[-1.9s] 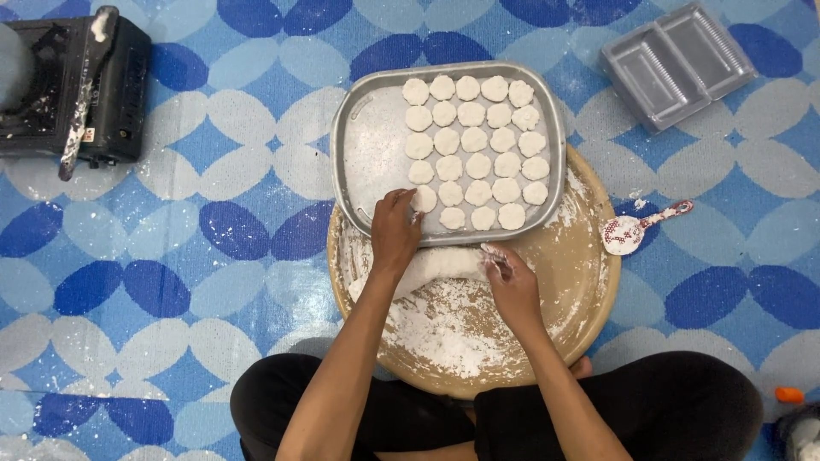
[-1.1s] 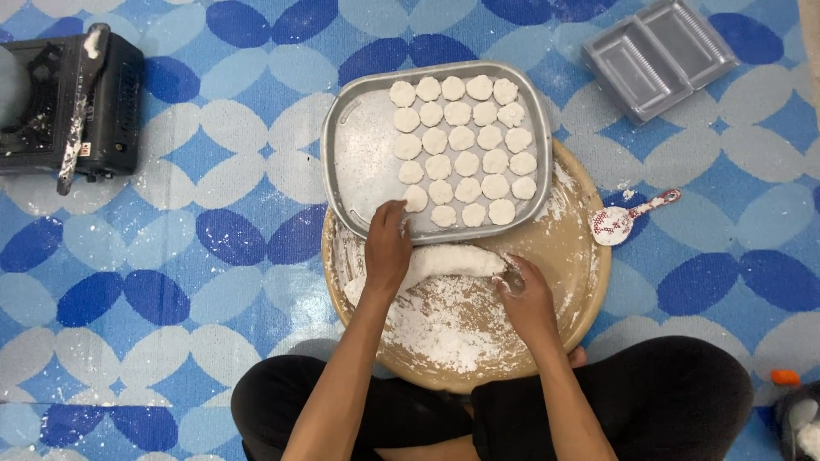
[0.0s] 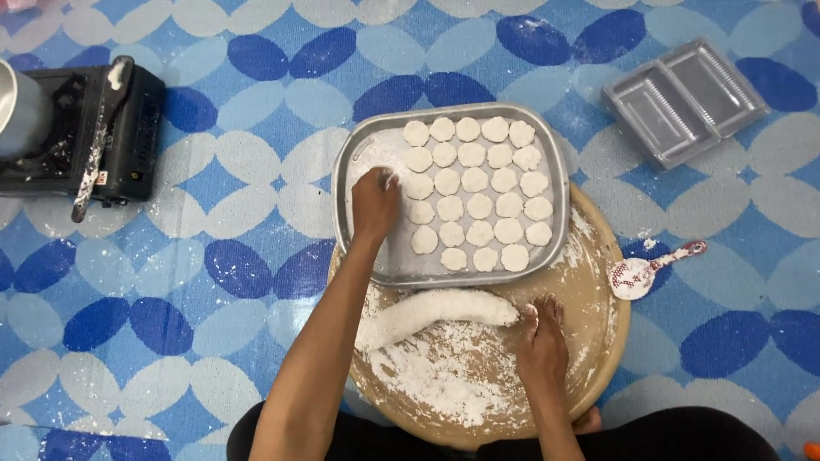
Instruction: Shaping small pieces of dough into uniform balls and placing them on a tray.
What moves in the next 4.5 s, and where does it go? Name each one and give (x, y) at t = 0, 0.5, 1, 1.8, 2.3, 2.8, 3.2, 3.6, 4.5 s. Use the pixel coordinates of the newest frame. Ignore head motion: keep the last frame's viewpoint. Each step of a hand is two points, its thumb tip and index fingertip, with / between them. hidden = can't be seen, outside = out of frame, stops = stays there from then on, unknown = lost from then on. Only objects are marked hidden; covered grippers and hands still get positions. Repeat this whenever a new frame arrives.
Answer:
left hand: (394, 180)/(391, 173) (412, 138)/(397, 126) (408, 134)/(400, 111) (417, 151)/(398, 124) (419, 165)/(408, 126) (420, 163)/(404, 126) (417, 161)/(406, 134) (411, 157)/(404, 131) (429, 188)/(416, 159)
right hand: (532, 320)/(537, 303) (537, 311)/(544, 301) (532, 312)/(540, 302) (526, 317)/(532, 301) (525, 315)/(531, 299) (522, 316)/(526, 299) (521, 314)/(528, 298) (521, 316)/(529, 299) (521, 308)/(529, 293)

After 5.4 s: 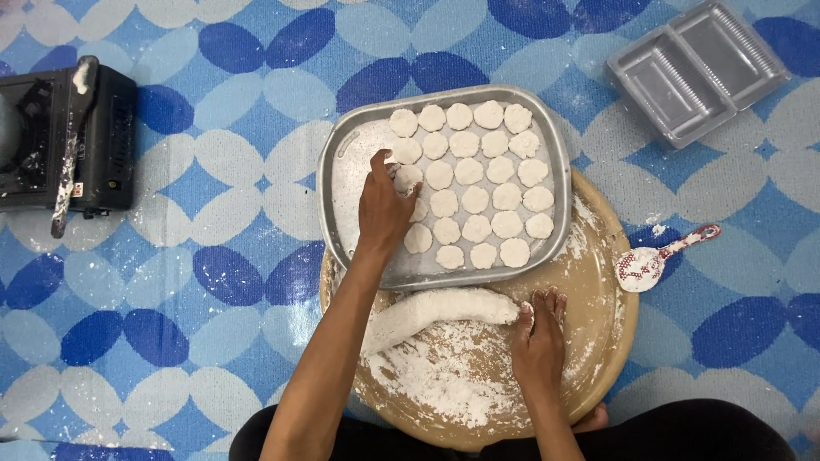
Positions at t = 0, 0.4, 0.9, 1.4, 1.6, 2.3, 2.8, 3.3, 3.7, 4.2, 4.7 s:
left hand: (418, 189)/(387, 150) (418, 190)/(388, 153) (423, 214)/(386, 177) (424, 217)/(407, 172) (431, 214)/(401, 177) (433, 244)/(407, 205) (420, 246)/(401, 212) (503, 323)/(516, 298) (500, 326)/(515, 298) (510, 328)/(529, 297) (515, 321)/(530, 291)
right hand: (525, 314)/(535, 296) (522, 315)/(535, 296) (525, 314)/(536, 295) (526, 313)/(537, 294) (527, 311)/(539, 293) (529, 309)/(539, 292) (539, 308)/(543, 289) (514, 334)/(518, 299) (514, 335)/(524, 308) (526, 324)/(533, 307) (550, 319)/(556, 310)

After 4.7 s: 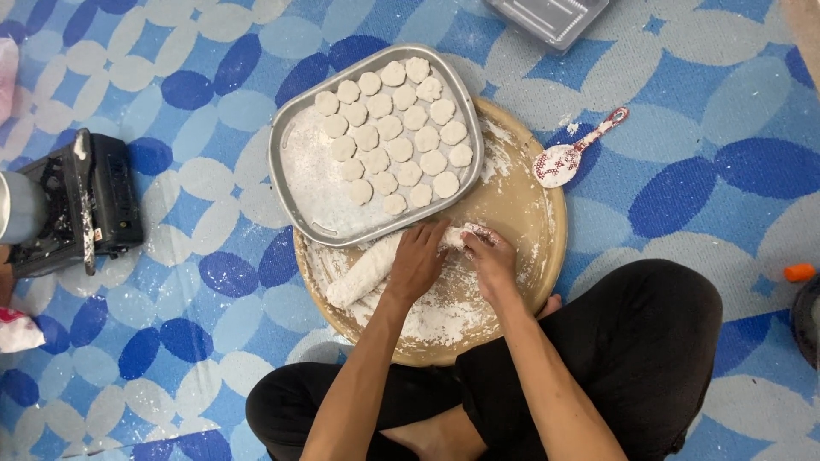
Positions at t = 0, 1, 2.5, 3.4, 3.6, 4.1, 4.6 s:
small white dough piece: (466, 234) (465, 228) (428, 307) (429, 323) (420, 330) (402, 325) (436, 327)
left hand: (447, 251)/(448, 219) (454, 267)/(449, 223) (378, 304)/(376, 293) (374, 310)/(367, 298) (366, 306)/(366, 295) (377, 312)/(374, 305) (378, 312)/(378, 301)
right hand: (465, 237)/(473, 230) (472, 233)/(480, 219) (416, 312)/(424, 311) (429, 328)/(425, 315) (419, 336)/(414, 323) (403, 337)/(401, 329) (444, 334)/(432, 318)

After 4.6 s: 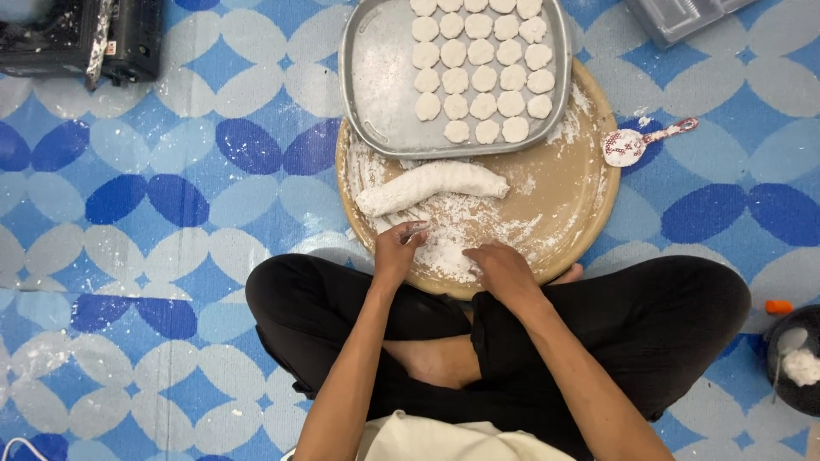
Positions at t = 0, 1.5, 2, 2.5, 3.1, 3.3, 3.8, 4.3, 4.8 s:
small white dough piece: (471, 266) (484, 246) hidden hidden (462, 248) (462, 245) (456, 242) stops
left hand: (424, 236)/(424, 227) (456, 276)/(457, 252) (426, 229)/(428, 224) (428, 227)/(426, 220) (447, 238)/(450, 231) (465, 265)/(456, 233) (451, 256)/(446, 231) (460, 253)/(455, 236) (454, 243)/(448, 231)
right hand: (478, 275)/(470, 257) (482, 249)/(479, 237) (474, 267)/(458, 247) (465, 275)/(451, 260) (463, 254)/(467, 235) (472, 244)/(471, 244) (464, 253)/(468, 240) (461, 257)/(460, 236) (458, 260)/(459, 241)

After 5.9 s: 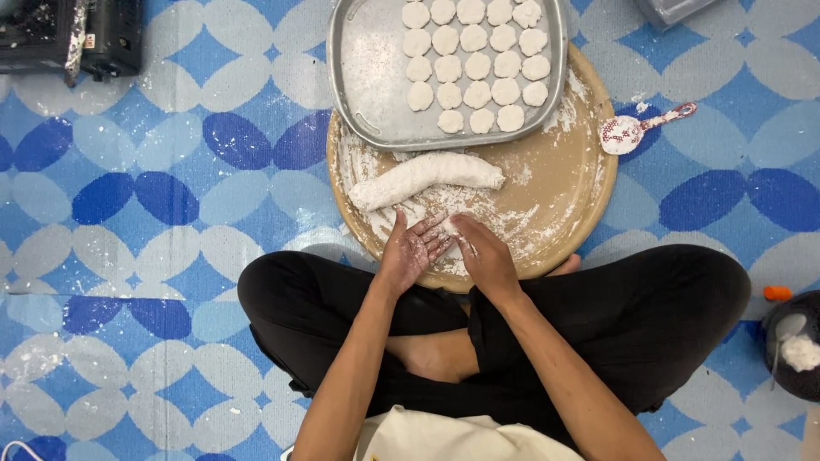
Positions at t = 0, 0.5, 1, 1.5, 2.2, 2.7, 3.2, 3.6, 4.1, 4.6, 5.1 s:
small white dough piece: (451, 227) (451, 224) (452, 224) (477, 213) (451, 242) (445, 238) (439, 237) (445, 239) stops
left hand: (392, 207)/(441, 215) (387, 208)/(441, 213) (390, 211)/(442, 219) (429, 223)/(425, 213) (415, 221)/(411, 213) (454, 249)/(443, 224) (446, 247)/(442, 233) (432, 236)/(436, 231) (433, 235)/(439, 228) (449, 245)/(446, 232) (453, 249)/(445, 236)
right hand: (458, 237)/(448, 219) (463, 234)/(450, 220) (456, 232)/(445, 224) (477, 223)/(482, 204) (450, 247)/(444, 235) (460, 244)/(461, 239) (440, 255)/(440, 231) (443, 252)/(449, 224) (440, 247)/(452, 213) (461, 238)/(459, 236) (457, 241)/(461, 235)

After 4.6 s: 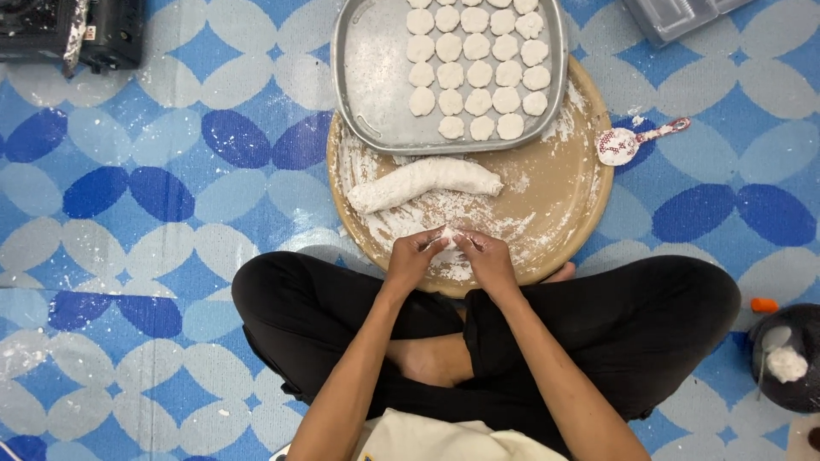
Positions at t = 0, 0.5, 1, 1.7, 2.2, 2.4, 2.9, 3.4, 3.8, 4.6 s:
small white dough piece: (448, 236) (446, 238) (446, 238) (445, 238) (444, 239) (448, 235) (446, 233) (448, 236) (464, 226) (451, 231)
left hand: (446, 246)/(443, 233) (450, 251)/(443, 237) (441, 239)/(437, 232) (437, 237)/(441, 232) (439, 236)/(440, 233) (434, 229)/(440, 228) (450, 240)/(441, 226) (417, 218)/(442, 232) (432, 231)/(436, 237) (445, 239)/(441, 225)
right hand: (458, 240)/(456, 237) (455, 242)/(458, 237) (450, 248)/(453, 229) (444, 254)/(447, 224) (443, 256)/(443, 225) (441, 259)/(449, 219) (446, 253)/(452, 218) (451, 244)/(450, 227) (463, 237)/(473, 219) (457, 240)/(459, 229)

